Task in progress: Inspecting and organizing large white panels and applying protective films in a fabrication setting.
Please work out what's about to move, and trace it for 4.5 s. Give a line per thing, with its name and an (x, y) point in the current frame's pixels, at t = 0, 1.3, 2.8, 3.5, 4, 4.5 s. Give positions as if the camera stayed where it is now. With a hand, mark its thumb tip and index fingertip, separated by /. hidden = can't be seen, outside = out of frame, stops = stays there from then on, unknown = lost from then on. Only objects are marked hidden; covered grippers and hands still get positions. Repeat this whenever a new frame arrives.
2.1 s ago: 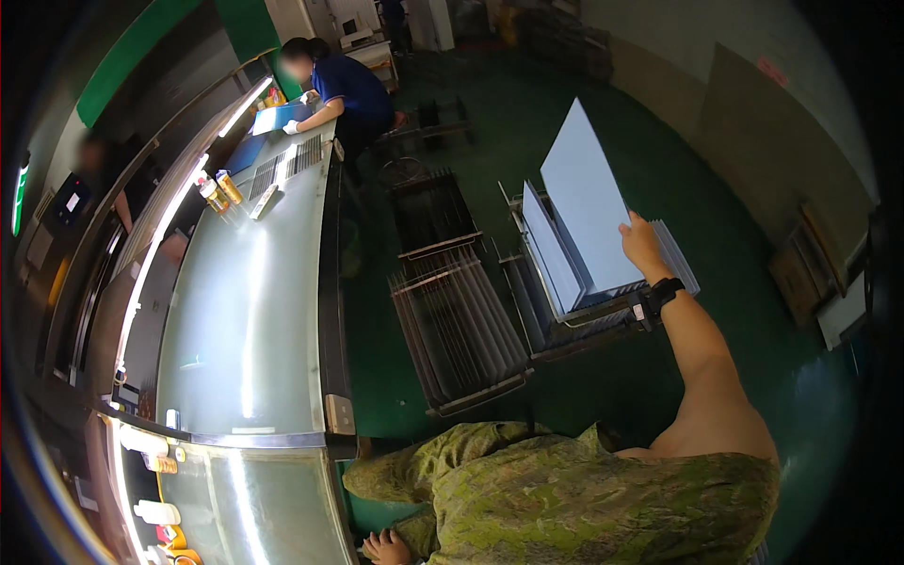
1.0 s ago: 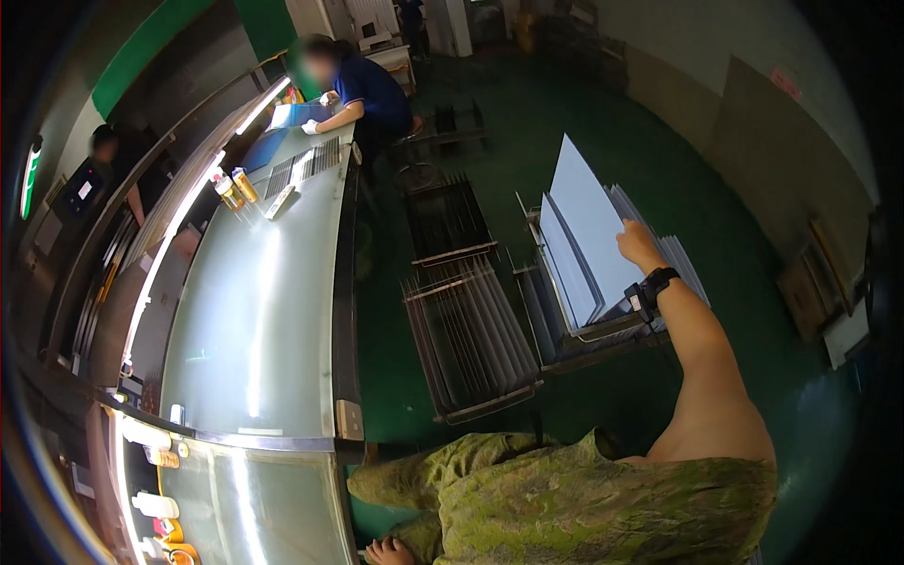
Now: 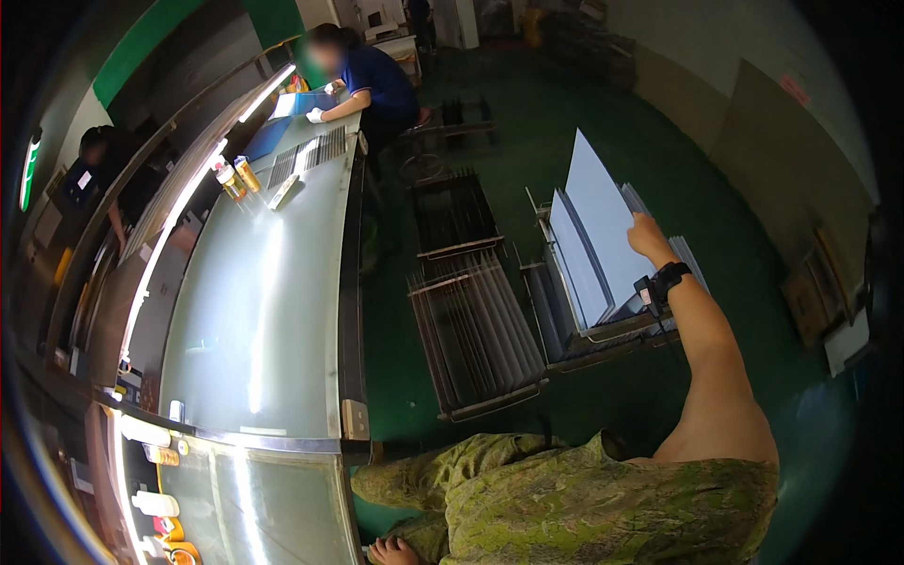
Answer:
large white panel: (602, 220) (600, 255) hidden hidden hidden hidden
large white panel: hidden (465, 322) (273, 470) (327, 519) (330, 530) (331, 531)
large white panel with grid-patterned side: hidden hidden (105, 330) (105, 330) (176, 311) (313, 341)
left hand: (399, 539)/(391, 540) outside outside outside outside outside
right hand: (632, 227)/(634, 214) (462, 344)/(464, 346) (385, 468)/(397, 475) (135, 296)/(141, 314) (263, 257)/(262, 256) (414, 308)/(414, 309)

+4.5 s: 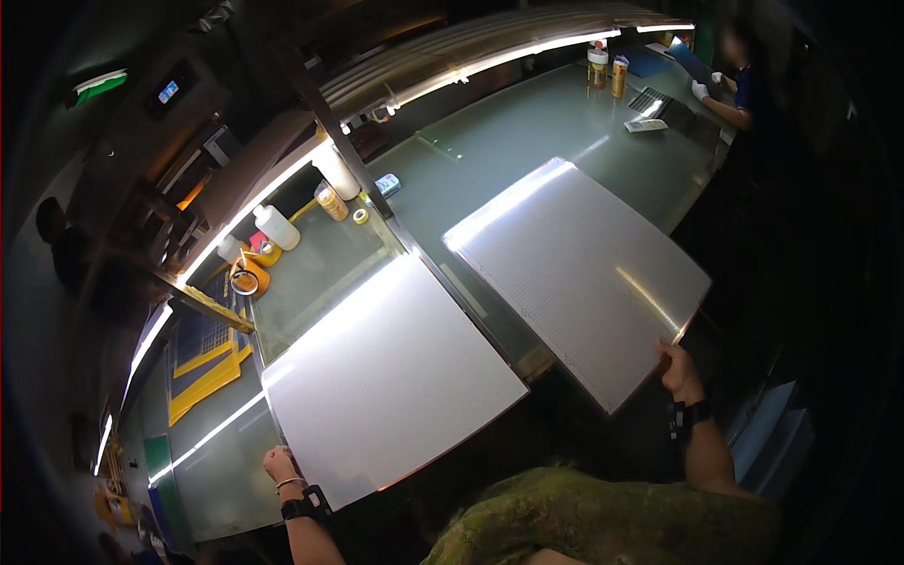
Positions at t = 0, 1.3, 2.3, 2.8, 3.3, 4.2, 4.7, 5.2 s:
large white panel: (388, 379) (383, 379) (275, 341) (386, 385) stops
large white panel with grid-patterned side: (582, 275) (577, 268) (576, 266) (570, 253) (572, 254) (571, 232) stops
clear film sheet with fine lines: (582, 275) (577, 269) (578, 267) (573, 253) (578, 253) (600, 130) (566, 280) (423, 376)
left hand: (275, 445)/(281, 449) (402, 471)/(421, 481) (293, 446)/(280, 417) (454, 448)/(453, 433) (476, 397)/(479, 377) (578, 320)/(555, 272) (392, 290)/(439, 287) (288, 405)/(296, 396)
right hand: (660, 339)/(659, 340) (663, 314)/(657, 311) (659, 315)/(651, 311) (660, 305)/(671, 304) (622, 366)/(625, 358) (770, 140)/(766, 133) (705, 314)/(709, 292) (576, 372)/(571, 371)

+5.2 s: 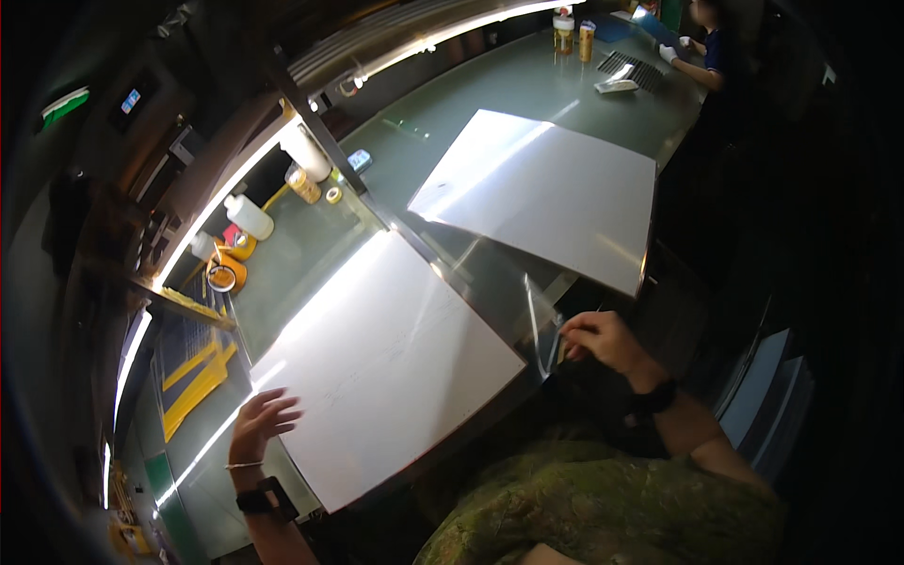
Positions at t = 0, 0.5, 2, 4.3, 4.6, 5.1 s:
large white panel: (381, 367) (381, 367) (381, 367) (386, 373) (332, 390) (369, 367)
clear film sheet with fine lines: (417, 353) (383, 373) (378, 377) (384, 374) (325, 397) hidden
left hand: (280, 402)/(287, 391) (240, 418)/(244, 411) (271, 379)/(259, 367) (333, 509)/(345, 515) (225, 515)/(224, 503) (217, 390)/(220, 391)
right hand: (573, 333)/(568, 333) (530, 364)/(539, 366) (550, 359)/(555, 355) (543, 355)/(511, 333) (484, 284)/(459, 264) (412, 221)/(411, 231)

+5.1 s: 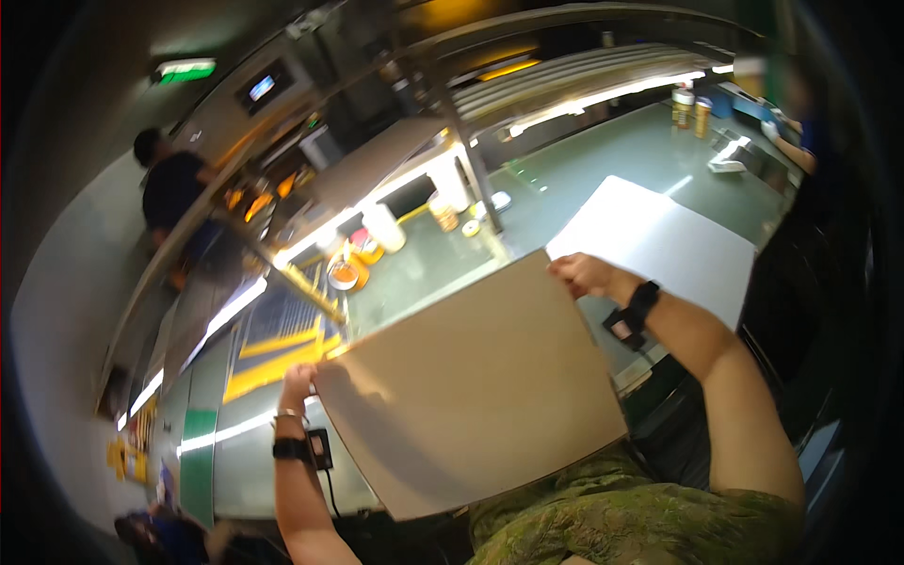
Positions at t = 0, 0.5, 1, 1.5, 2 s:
large white panel with grid-patterned side: (661, 254) (661, 254) (704, 222) (650, 301) (647, 300)
left hand: (308, 373)/(310, 375) (339, 353)/(339, 350) (565, 281)/(579, 282) (583, 313)/(607, 311) (569, 316)/(595, 309)
right hand: (544, 266)/(539, 274) (750, 283)/(760, 285) (769, 292)/(760, 277) (679, 404)/(676, 370) (648, 428)/(644, 416)

